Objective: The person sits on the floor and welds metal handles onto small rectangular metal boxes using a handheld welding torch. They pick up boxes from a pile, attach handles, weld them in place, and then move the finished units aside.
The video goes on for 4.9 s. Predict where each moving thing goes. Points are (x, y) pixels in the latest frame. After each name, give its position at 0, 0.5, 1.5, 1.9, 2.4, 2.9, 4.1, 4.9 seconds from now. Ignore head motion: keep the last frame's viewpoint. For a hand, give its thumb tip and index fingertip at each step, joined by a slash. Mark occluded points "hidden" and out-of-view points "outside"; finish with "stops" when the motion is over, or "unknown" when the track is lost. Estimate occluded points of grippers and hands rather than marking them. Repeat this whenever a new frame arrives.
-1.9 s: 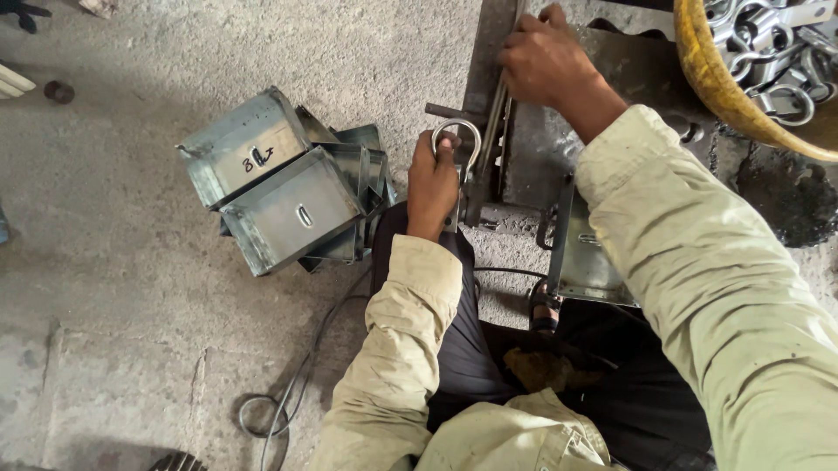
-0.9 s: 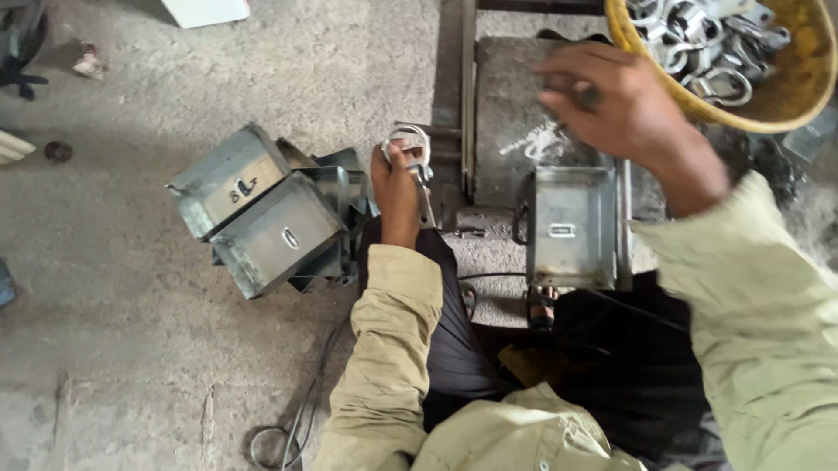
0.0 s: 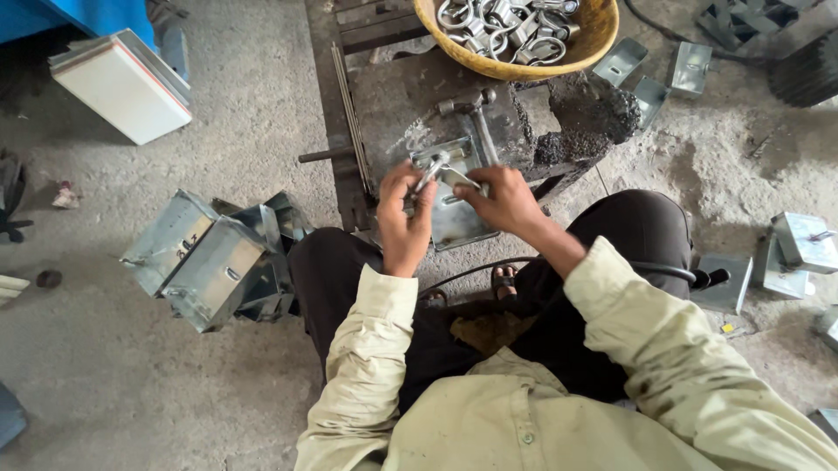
metal ring handle with flat tab: (435, 177) (449, 194) (458, 202) (458, 208) (452, 207) (446, 170) (453, 173) (456, 205)
steel-handled hammer: (482, 133) (482, 133) (625, 249) (471, 224) (723, 344) (726, 345) (722, 292) (681, 345)
left hand: (430, 184)/(425, 178) (458, 233)/(461, 216) (476, 243)/(471, 225) (475, 241)/(474, 226) (473, 240)/(469, 225) (456, 172)/(452, 168) (461, 181)/(456, 171) (481, 245)/(471, 222)
right hand: (455, 195)/(463, 185) (476, 170)/(476, 162) (580, 268)/(589, 232) (513, 244)/(519, 217) (836, 425)/(791, 356) (743, 368)/(806, 342) (656, 315)/(701, 268) (590, 295)/(597, 268)

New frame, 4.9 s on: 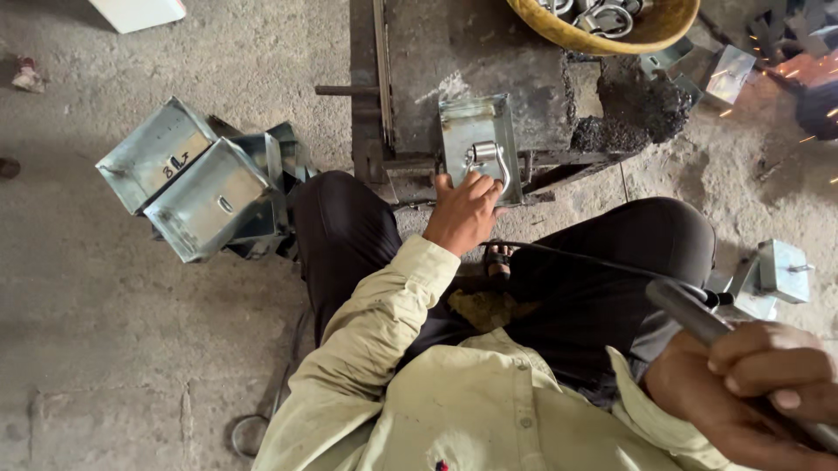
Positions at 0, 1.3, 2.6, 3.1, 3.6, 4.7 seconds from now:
metal ring handle with flat tab: (487, 164) (491, 108) (475, 54) (452, 30) (468, 53) (453, 45)
rectangular galvanized metal box: (479, 149) (480, 68) (461, 45) (451, 42) (471, 60) (468, 52)
steel-handled hammer: (746, 360) (586, 166) (525, 100) (566, 107) (581, 95) (581, 95)
black welding torch with electrode and cable: (719, 300) (719, 300) (719, 300) (719, 300) (719, 300) (726, 226)
left hand: (503, 212)/(499, 185) (485, 11)/(465, 35) outside/(452, 10) (453, 87)/(453, 89) (467, 53)/(461, 30) (454, 34)/(450, 24)
right hand: (633, 287)/(649, 261) (552, 204)/(574, 171) (518, 161)/(531, 119) (547, 133)/(560, 107) (738, 302)/(690, 327) (661, 216)/(791, 216)

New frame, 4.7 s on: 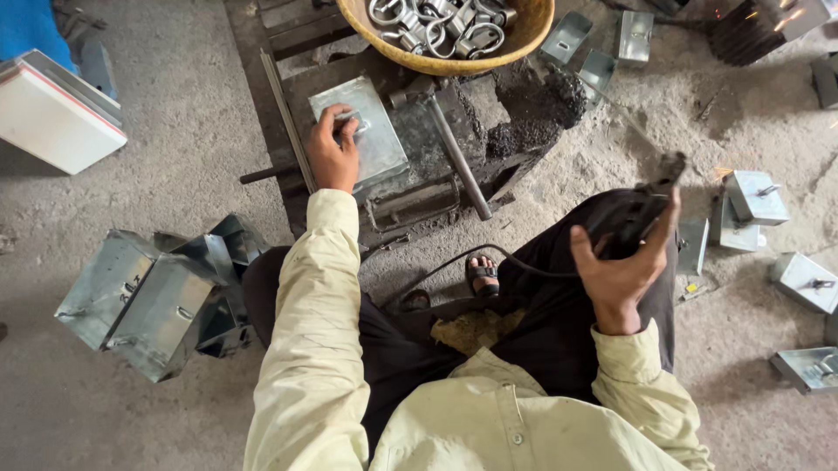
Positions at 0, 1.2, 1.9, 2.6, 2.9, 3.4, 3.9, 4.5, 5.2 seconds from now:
black welding torch with electrode and cable: (642, 216) (716, 233) (648, 212) (656, 225) (670, 228) (587, 246) (555, 250) (550, 250) (546, 249)
right hand: (581, 224)/(682, 197) (681, 242)/(746, 227) (588, 223)/(689, 195) (585, 245)/(690, 213) (599, 248)/(707, 222) (538, 276)/(605, 236) (510, 282)/(565, 226) (506, 283)/(562, 227) (506, 283)/(556, 226)

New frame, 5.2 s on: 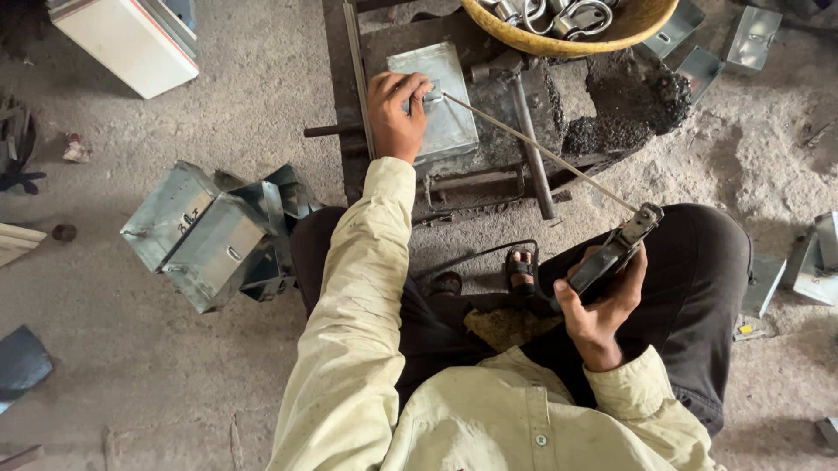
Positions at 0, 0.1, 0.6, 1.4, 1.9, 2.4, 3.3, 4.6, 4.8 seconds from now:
metal ring handle with flat tab: (431, 96) (433, 95) (435, 94) hidden hidden (439, 99) (421, 106) (478, 198) (468, 168)
rectangular galvanized metal box: (435, 101) (435, 101) (435, 101) (435, 101) (435, 101) (435, 101) (422, 113) (493, 167) (466, 124)
black welding torch with electrode and cable: (611, 253) (612, 251) (609, 252) (611, 250) (613, 250) (777, 278) hidden hidden (707, 279)
left hand: (425, 85)/(424, 79) (424, 85)/(424, 78) (426, 85)/(425, 78) (426, 84)/(425, 77) (425, 83)/(425, 75) (434, 89)/(428, 78) (459, 161)/(374, 132) (429, 206)/(503, 201) (447, 183)/(447, 148)
right hand: (560, 280)/(629, 230) (561, 280)/(629, 230) (558, 278)/(628, 230) (559, 276)/(625, 227) (578, 270)/(629, 231) (812, 296)/(769, 271) (691, 253)/(685, 244) (700, 315)/(701, 283) (765, 295)/(711, 302)

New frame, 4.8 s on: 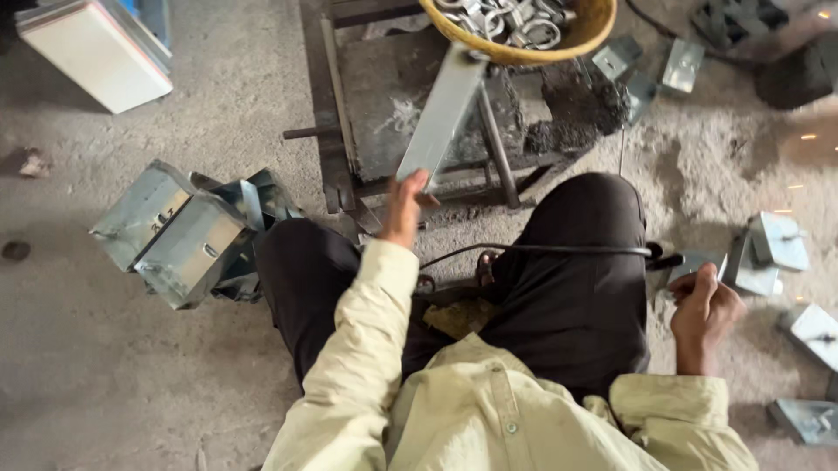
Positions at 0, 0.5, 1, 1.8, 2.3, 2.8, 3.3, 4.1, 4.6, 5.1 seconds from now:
metal ring handle with flat tab: (445, 154) (427, 110) (420, 116) stops
rectangular galvanized metal box: (441, 115) (432, 121) (421, 123) stops
black welding torch with electrode and cable: (665, 260) (671, 266) (710, 200) (582, 228) (582, 228) (594, 224) (593, 220) (602, 214) stops
left hand: (426, 171)/(427, 145) (405, 158)/(384, 96) (440, 225)/(434, 204) (450, 291)/(449, 261) stops
right hand: (714, 268)/(671, 283) (698, 261)/(661, 254) (734, 226)/(711, 186) (536, 265)/(615, 221) (541, 262)/(616, 218) (552, 256)/(628, 213) (547, 255)/(623, 216) (563, 248)/(621, 210) (570, 249)/(620, 205) (573, 244)/(629, 205)

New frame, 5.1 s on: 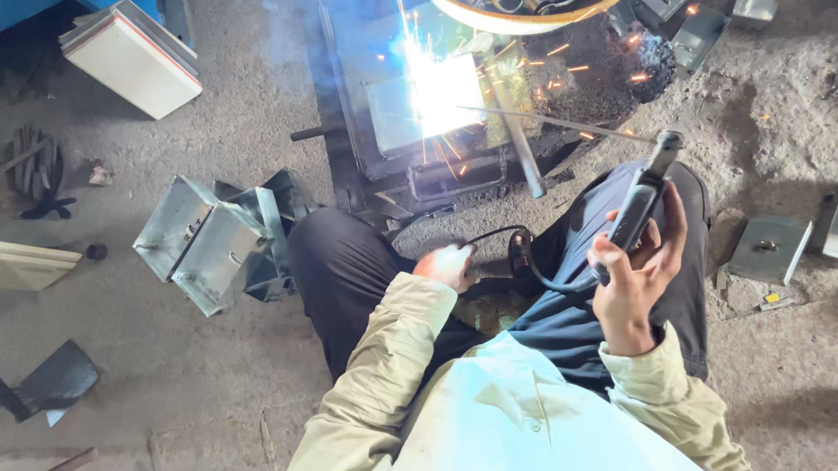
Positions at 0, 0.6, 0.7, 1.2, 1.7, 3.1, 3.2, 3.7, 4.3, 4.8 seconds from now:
black welding torch with electrode and cable: (639, 205) (421, 340) (390, 330) (362, 284) (355, 280) (344, 277) (336, 288) (343, 290) (345, 282) (346, 277)
left hand: (476, 283)/(472, 251) (489, 265)/(481, 246) (481, 265)/(472, 251) (406, 286)/(402, 277) (410, 286)/(404, 266) (450, 231)/(456, 235) (445, 231)/(451, 234) (438, 231)/(439, 220) (443, 237)/(427, 217) (428, 253)/(413, 233)
right hand: (602, 241)/(669, 189) (422, 364)/(410, 337) (409, 364)/(377, 338) (387, 328)/(346, 292) (389, 327)/(339, 286) (388, 317)/(322, 280) (382, 319)/(315, 293) (388, 324)/(324, 295) (391, 319)/(327, 286) (394, 315)/(329, 277)

